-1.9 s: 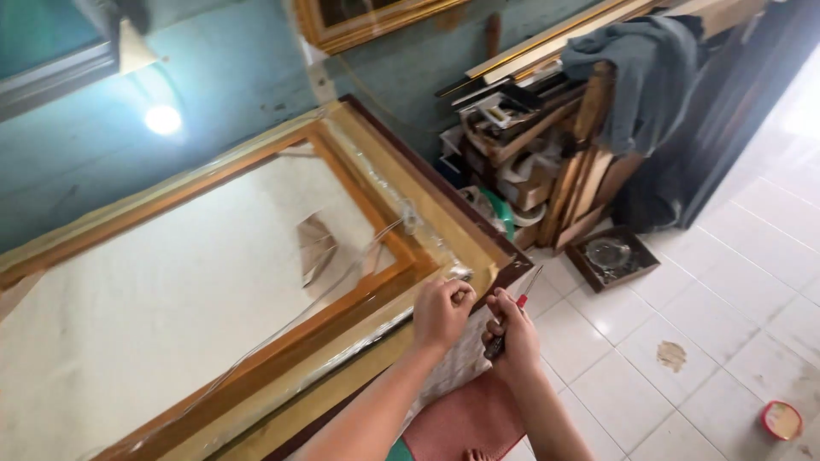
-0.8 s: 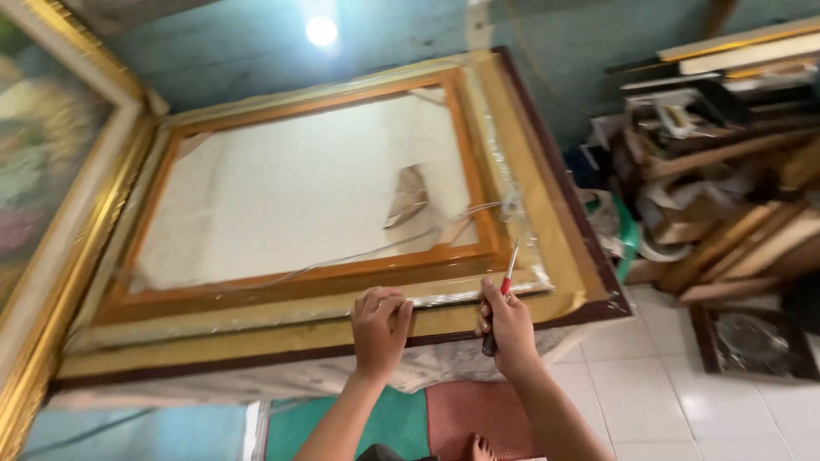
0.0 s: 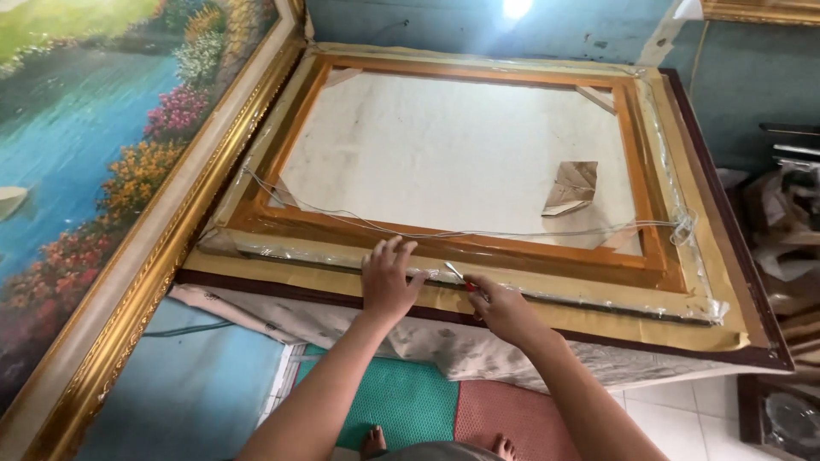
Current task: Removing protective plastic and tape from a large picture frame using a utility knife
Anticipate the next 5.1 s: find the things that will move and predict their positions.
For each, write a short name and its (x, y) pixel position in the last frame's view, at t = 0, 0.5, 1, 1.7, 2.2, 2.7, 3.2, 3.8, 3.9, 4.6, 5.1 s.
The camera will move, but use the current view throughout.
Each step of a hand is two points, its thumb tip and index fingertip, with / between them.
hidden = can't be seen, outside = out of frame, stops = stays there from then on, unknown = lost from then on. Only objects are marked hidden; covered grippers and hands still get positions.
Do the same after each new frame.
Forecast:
red and black handled screwdriver: (471, 287) (472, 284) (466, 275) (470, 285) (488, 249) (436, 248) (502, 239) outside outside (803, 252) (485, 214)
left hand: (423, 271)/(413, 243) (433, 265)/(407, 223) (431, 259)/(405, 218) (430, 260)/(408, 222) (428, 270)/(406, 222) (431, 269)/(405, 222) (438, 268)/(403, 222) (425, 268)/(387, 226) (411, 268)/(376, 224) (427, 260)/(400, 217) (430, 264)/(387, 214)
right hand: (472, 296)/(467, 283) (475, 295)/(464, 278) (477, 287)/(459, 269) (476, 295)/(463, 276) (479, 257)/(482, 250) (446, 266)/(444, 249) (485, 268)/(491, 252) (781, 320)/(791, 320) (790, 325)/(798, 325) (808, 259)/(788, 251) (470, 197)/(473, 224)

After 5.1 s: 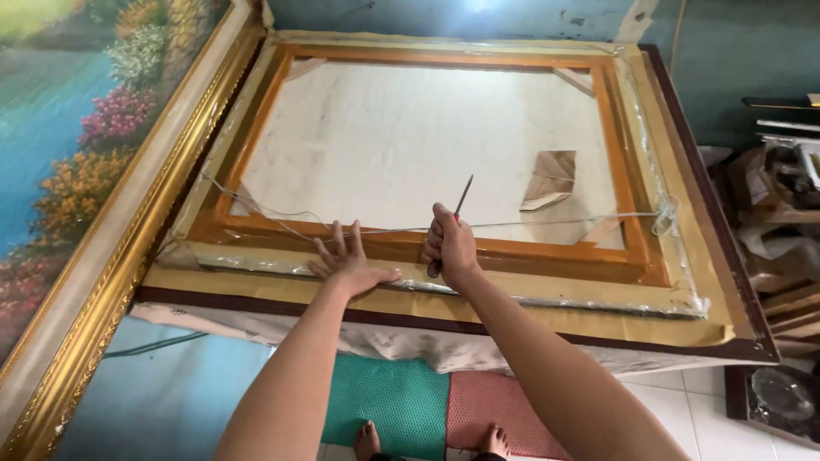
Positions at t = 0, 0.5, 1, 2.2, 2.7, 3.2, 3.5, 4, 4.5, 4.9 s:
red and black handled screwdriver: (454, 222) (414, 225) (424, 220) (429, 216) (416, 237) (419, 260) (380, 286) (358, 286) (353, 280) (358, 285)
left hand: (400, 275)/(355, 224) (397, 273)/(357, 222) (399, 271)/(357, 223) (394, 276)/(355, 224) (393, 273)/(355, 223) (382, 264)/(358, 228) (330, 272)/(295, 220) (330, 271)/(302, 223) stops
right hand: (437, 204)/(441, 233) (394, 220)/(408, 241) (406, 219)/(421, 236) (409, 220)/(423, 234) (397, 242)/(407, 261) (406, 274)/(419, 262) (378, 297)/(383, 281) (360, 293)/(356, 281) (359, 290)/(354, 277) (375, 313)/(364, 282)

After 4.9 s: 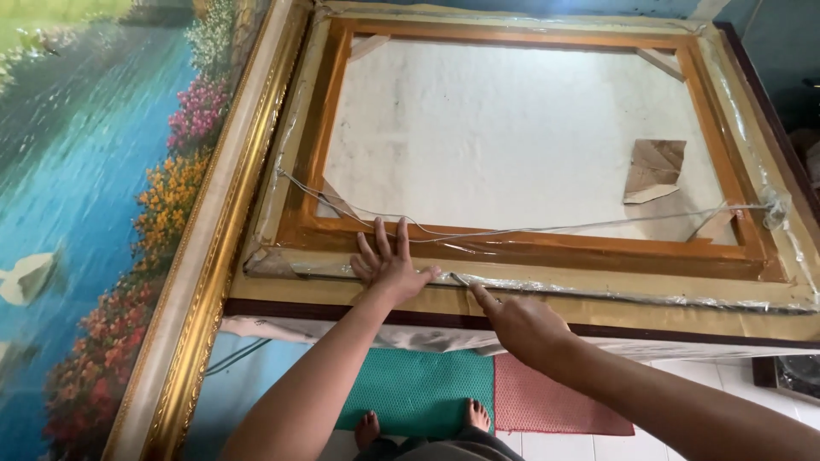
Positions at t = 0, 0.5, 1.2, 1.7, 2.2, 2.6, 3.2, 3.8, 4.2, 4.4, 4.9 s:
red and black handled screwdriver: (473, 289) (481, 289) (458, 329) (486, 298) (496, 263) (472, 239) (477, 277) (495, 236) (492, 217) (496, 237) (493, 230)
right hand: (497, 319)/(478, 285) (494, 306)/(479, 283) (461, 344)/(449, 325) (489, 309)/(478, 287) (495, 269)/(488, 270) (455, 253)/(465, 244) (462, 295)/(465, 290) (480, 223)/(482, 252) (483, 205)/(481, 229) (482, 225)/(486, 251) (475, 223)/(473, 248)

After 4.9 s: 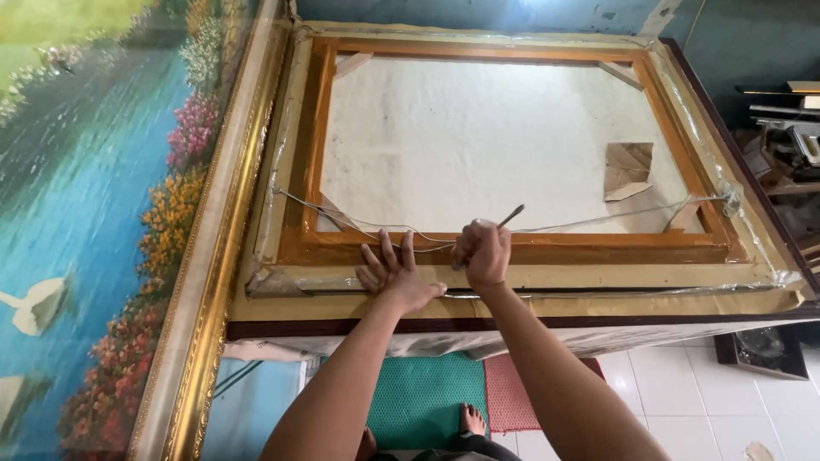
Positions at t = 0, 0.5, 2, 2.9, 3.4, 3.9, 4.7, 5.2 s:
red and black handled screwdriver: (493, 230) (493, 231) (438, 296) (430, 290) (433, 296) (431, 312) (404, 271) (428, 235)
left hand: (440, 290)/(406, 235) (442, 290)/(406, 236) (385, 284)/(325, 234) (387, 279)/(327, 233) stops
right hand: (476, 225)/(476, 250) (470, 223)/(466, 255) (444, 304)/(429, 291) (442, 307)/(427, 286) (443, 318)/(428, 292) (435, 302)/(420, 311) (409, 283)/(408, 270) (418, 255)/(426, 253)

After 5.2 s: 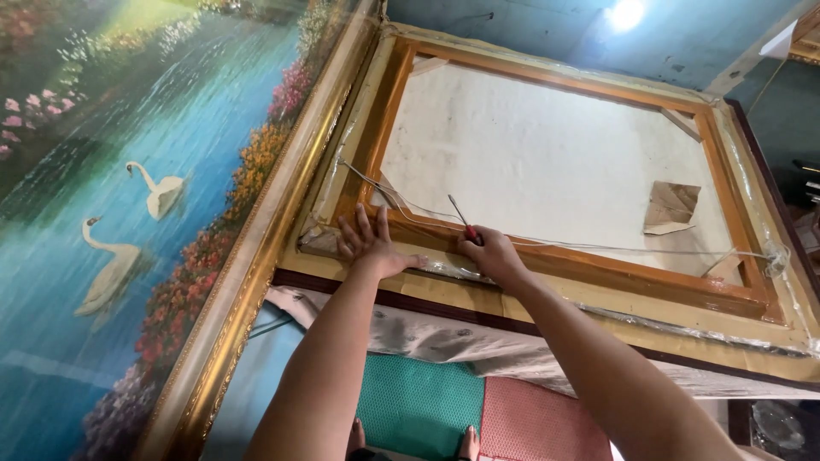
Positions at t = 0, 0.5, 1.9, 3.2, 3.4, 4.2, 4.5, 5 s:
red and black handled screwdriver: (470, 230) (449, 289) (779, 373) outside outside (469, 257) (462, 266) (456, 251)
left hand: (427, 262)/(380, 209) (425, 260)/(378, 208) (514, 292)/(500, 260) (630, 329)/(624, 301) (613, 321)/(613, 306) (404, 291)/(409, 251) (412, 278)/(410, 256) (378, 246)/(362, 219)
right hand: (457, 247)/(464, 248) (446, 295)/(448, 293) (750, 363)/(742, 369) outside outside (463, 279)/(470, 265) (459, 286)/(462, 277) (451, 265)/(455, 254)

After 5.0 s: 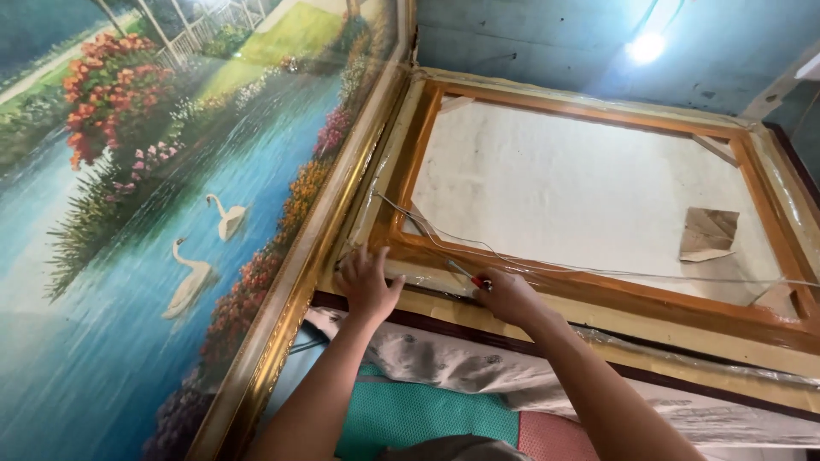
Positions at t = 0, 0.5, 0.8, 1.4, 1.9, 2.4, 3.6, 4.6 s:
red and black handled screwdriver: (477, 280) (450, 290) (446, 290) (438, 290) (445, 305) (446, 312) (443, 252) (493, 294)
left hand: (402, 275)/(388, 250) (406, 271)/(349, 244) (406, 272)/(346, 242) (404, 270)/(346, 237) (408, 275)/(348, 242) (406, 276)/(349, 246) (403, 275)/(347, 245) (407, 283)/(358, 244)
right hand: (472, 294)/(477, 283) (455, 302)/(445, 290) (452, 300)/(440, 291) (443, 309)/(433, 295) (447, 310)/(445, 308) (441, 301)/(437, 321) (435, 265)/(444, 265) (473, 297)/(475, 301)

